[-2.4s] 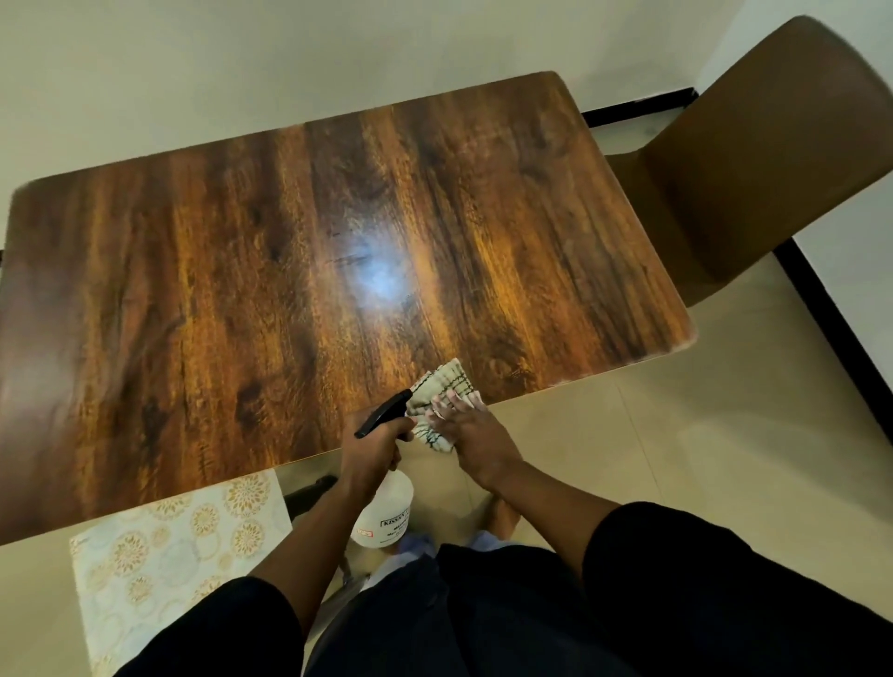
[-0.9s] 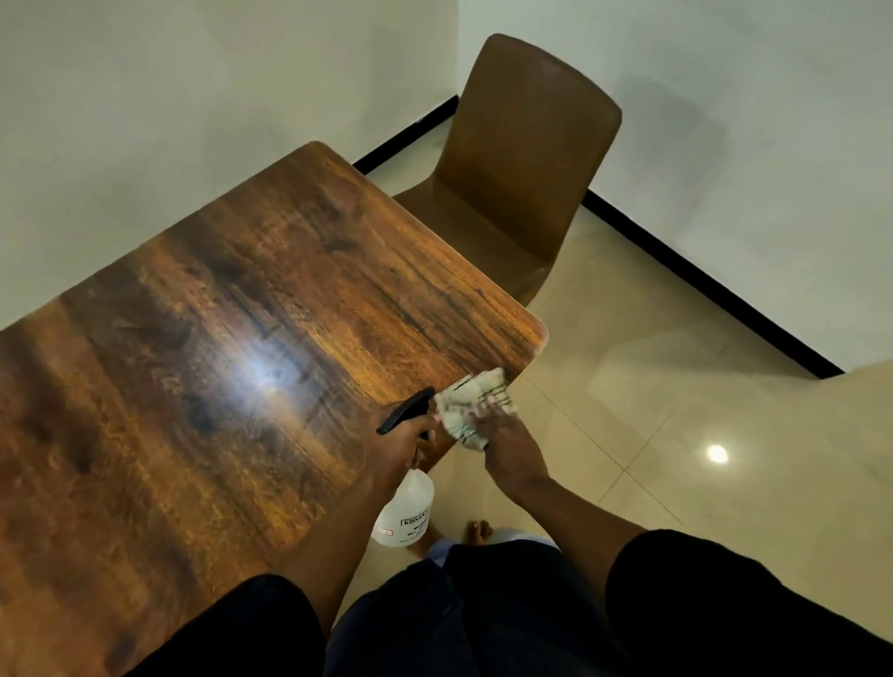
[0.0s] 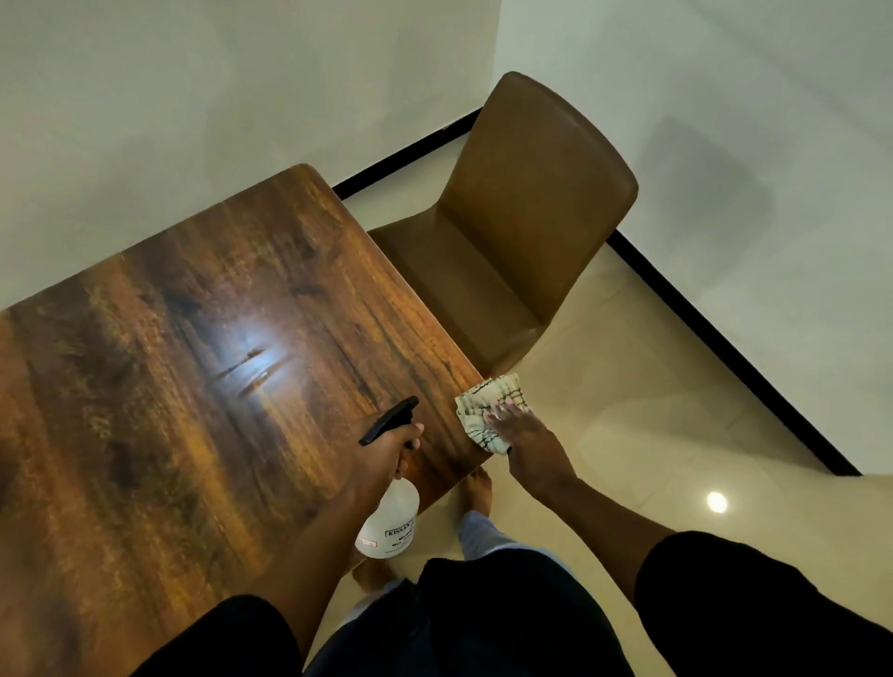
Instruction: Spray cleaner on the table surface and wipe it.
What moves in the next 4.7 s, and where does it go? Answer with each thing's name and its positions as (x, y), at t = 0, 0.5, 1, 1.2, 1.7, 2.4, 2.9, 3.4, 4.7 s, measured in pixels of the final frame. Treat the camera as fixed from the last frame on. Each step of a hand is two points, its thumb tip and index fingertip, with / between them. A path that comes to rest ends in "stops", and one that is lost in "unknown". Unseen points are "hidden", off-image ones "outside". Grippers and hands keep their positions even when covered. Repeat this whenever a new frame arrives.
white spray bottle with black trigger: (389, 505) (396, 469) (388, 455) (386, 440) (351, 380) (315, 338) (289, 301) (259, 278) (299, 416)
checked cloth rag: (490, 409) (431, 331) (421, 326) (431, 342) (373, 266) (335, 222) (332, 230) (291, 165) (318, 338)
left hand: (414, 428)/(415, 438) (396, 394)/(398, 383) (387, 382)/(390, 390) (387, 371)/(391, 380) (348, 318)/(352, 320) (306, 274)/(311, 275) (283, 240)/(284, 234) (254, 222)/(243, 209) (277, 353)/(279, 342)
right hand: (511, 452)/(489, 418) (446, 349)/(425, 325) (440, 349)/(415, 321) (443, 372)/(430, 348) (394, 285)/(369, 259) (357, 242)/(329, 222) (354, 252)/(330, 228) (311, 181)/(292, 167) (341, 351)/(313, 347)

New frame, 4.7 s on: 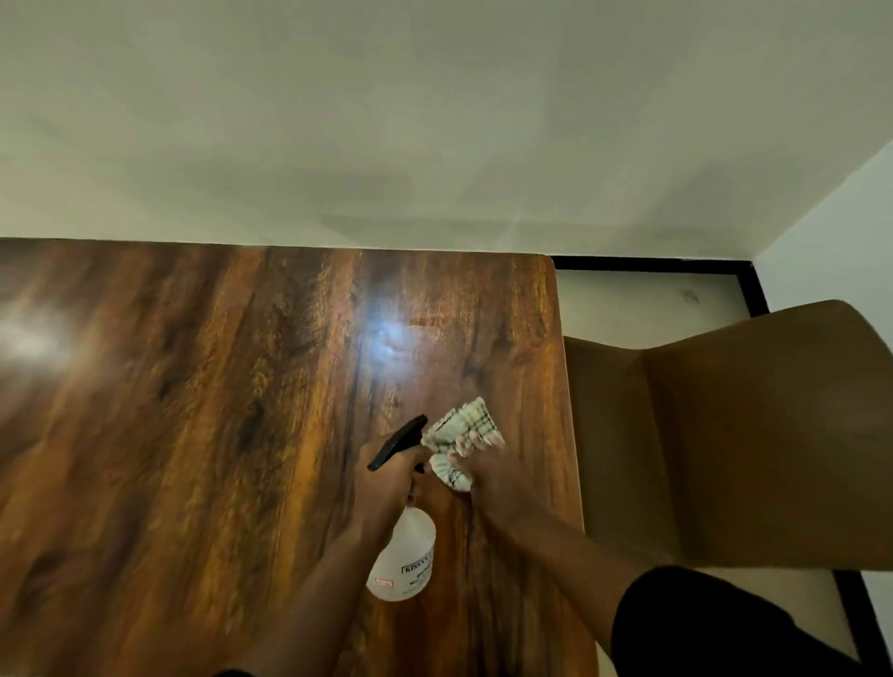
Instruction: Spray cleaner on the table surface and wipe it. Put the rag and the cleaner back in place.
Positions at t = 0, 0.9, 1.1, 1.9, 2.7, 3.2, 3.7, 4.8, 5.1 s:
white spray bottle with black trigger: (403, 540) outside outside outside outside outside outside stops
checked cloth rag: (460, 440) (314, 605) (235, 655) outside outside outside outside outside outside
left hand: (423, 455)/(433, 453) outside outside outside outside outside outside outside outside
right hand: (472, 469)/(450, 444) (305, 626)/(288, 622) outside/(202, 667) outside outside outside outside outside outside

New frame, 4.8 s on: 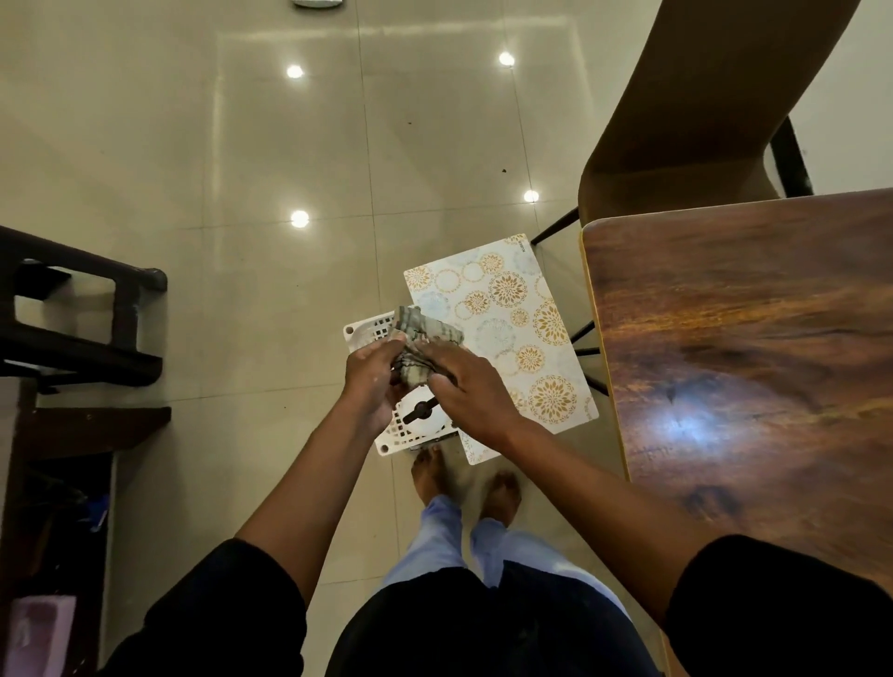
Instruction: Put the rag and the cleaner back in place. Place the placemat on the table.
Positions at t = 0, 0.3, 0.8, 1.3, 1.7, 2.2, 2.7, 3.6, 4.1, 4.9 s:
checked cloth rag: (423, 343) (401, 338) (395, 345) (395, 350) (398, 348) (405, 347) (393, 353) stops
white placemat with gold and grey circles: (498, 338) (498, 338) (498, 338) (498, 338) (498, 338) (498, 338) (498, 338) (493, 337) (508, 345) (477, 322)
left hand: (406, 342)/(412, 343) (371, 331)/(383, 331) (374, 349)/(375, 345) (376, 355)/(376, 346) (389, 368)/(386, 344) (385, 364)/(387, 337) (508, 373)/(520, 359) (470, 440)/(463, 434) (487, 436)/(481, 437) (491, 393)/(478, 370)
right hand: (437, 374)/(419, 340) (419, 340)/(449, 328) (409, 348)/(413, 331) (411, 352)/(417, 339) (416, 362)/(402, 346) (426, 345)/(418, 328) (513, 399)/(518, 383) (507, 441)/(510, 438) (531, 452)/(538, 440) (524, 456)/(519, 431)

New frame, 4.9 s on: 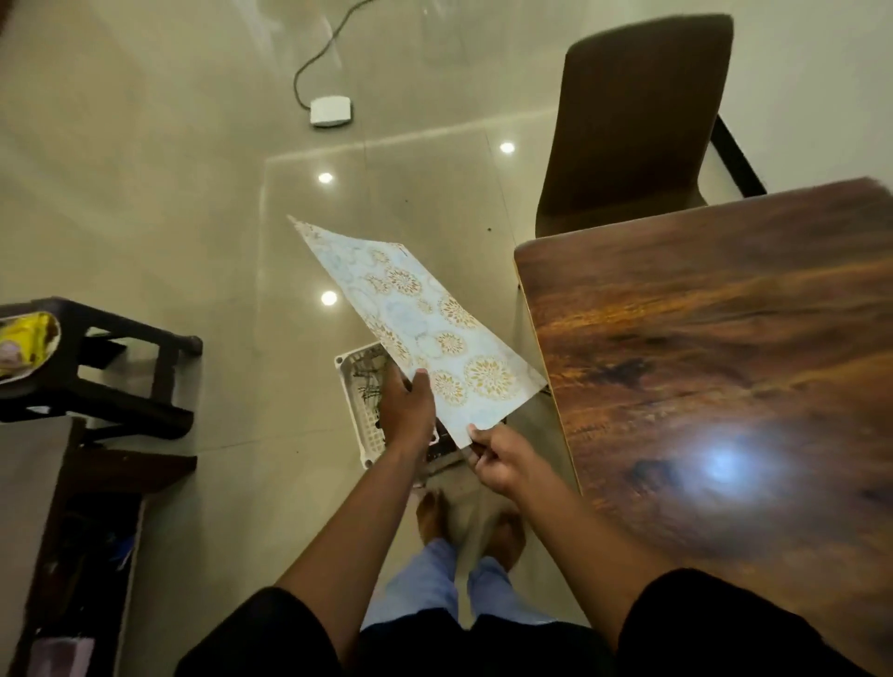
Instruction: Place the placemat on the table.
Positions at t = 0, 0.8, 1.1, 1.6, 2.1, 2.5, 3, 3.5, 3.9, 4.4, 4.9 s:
white placemat with gold and grey circles: (426, 328) (391, 270) (488, 329) (717, 469) outside outside outside outside outside outside outside
left hand: (419, 368)/(412, 354) (286, 367)/(275, 321) (360, 398)/(367, 352) (582, 493)/(599, 457) (851, 668)/(849, 636) outside outside outside outside outside outside
right hand: (466, 435)/(463, 416) (491, 362)/(530, 340) (617, 420)/(625, 406) outside outside outside outside outside outside outside outside

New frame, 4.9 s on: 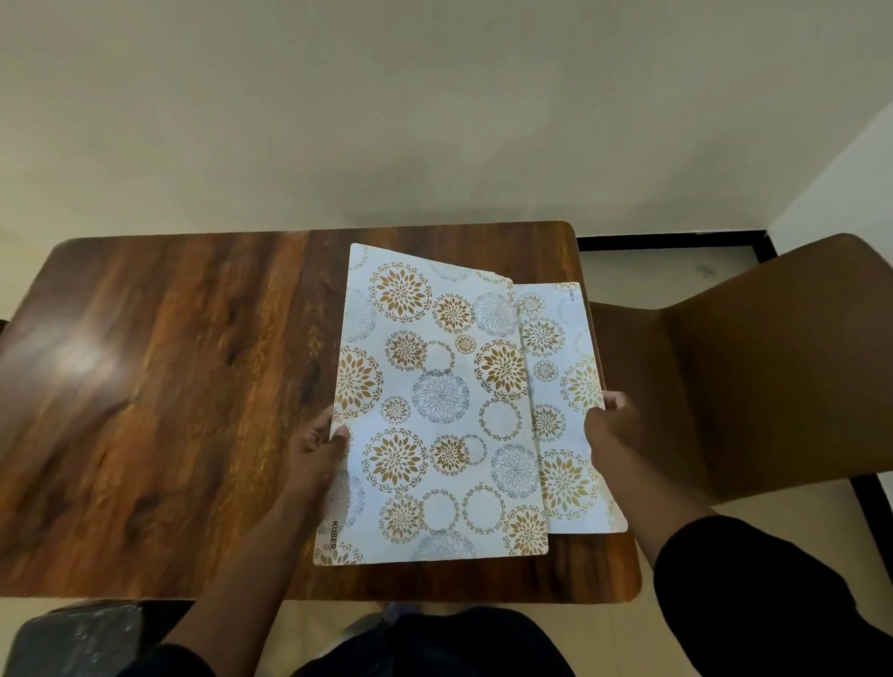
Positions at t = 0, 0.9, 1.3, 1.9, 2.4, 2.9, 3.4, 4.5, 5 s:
white placemat with gold and grey circles: (558, 401) (551, 395) (547, 395) stops
white placemat with gold and grey circles: (438, 402) (432, 404) (428, 406) (426, 408) (422, 409) (415, 412) stops
left hand: (343, 432)/(351, 407) (339, 437)/(346, 413) (334, 442)/(342, 418) (333, 443)/(338, 420) (329, 446)/(332, 422) (323, 454)/(330, 430) (324, 455)/(330, 430) (322, 451)/(319, 430) (324, 465)/(332, 440)

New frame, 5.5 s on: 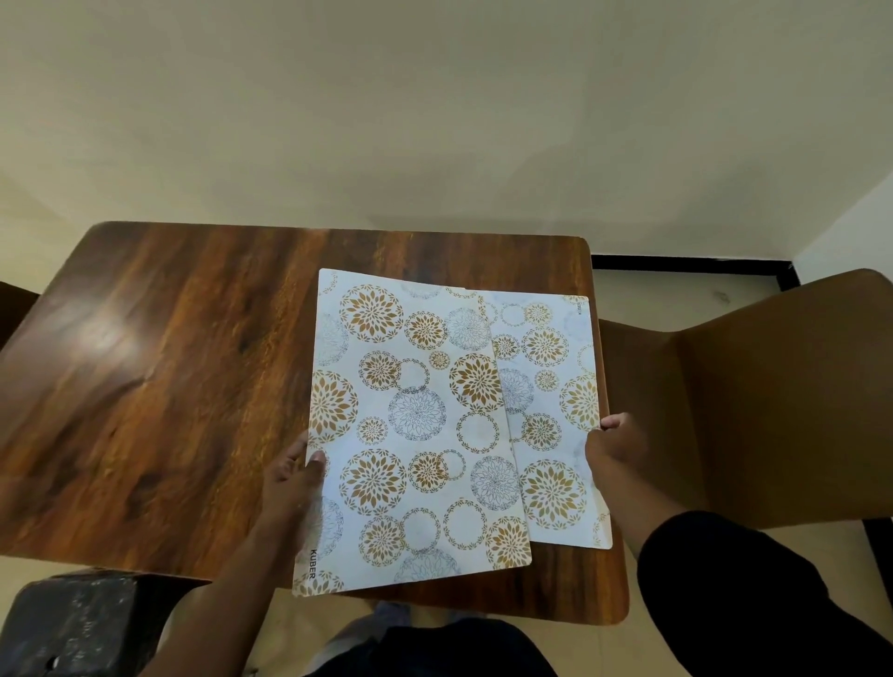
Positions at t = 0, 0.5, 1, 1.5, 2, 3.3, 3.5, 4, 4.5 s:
white placemat with gold and grey circles: (548, 408) (550, 387) (550, 387) (550, 387) (550, 387) hidden hidden hidden hidden
white placemat with gold and grey circles: (416, 420) (415, 421) (351, 411) (223, 437) (167, 404) (50, 358) stops
left hand: (318, 457)/(324, 434) (319, 456)/(322, 436) (256, 453)/(263, 433) (119, 478)/(137, 460) (41, 477)/(36, 453) (42, 481)/outside (39, 475)/outside (41, 482)/outside (43, 486)/outside
right hand: (599, 436)/(601, 427) (524, 398)/(528, 402) (441, 423)/(430, 406) (322, 459)/(313, 442) (271, 425)/(266, 409) (135, 373)/(147, 357) (131, 381)/(141, 368) (122, 391)/(137, 359) (123, 387)/(142, 350)

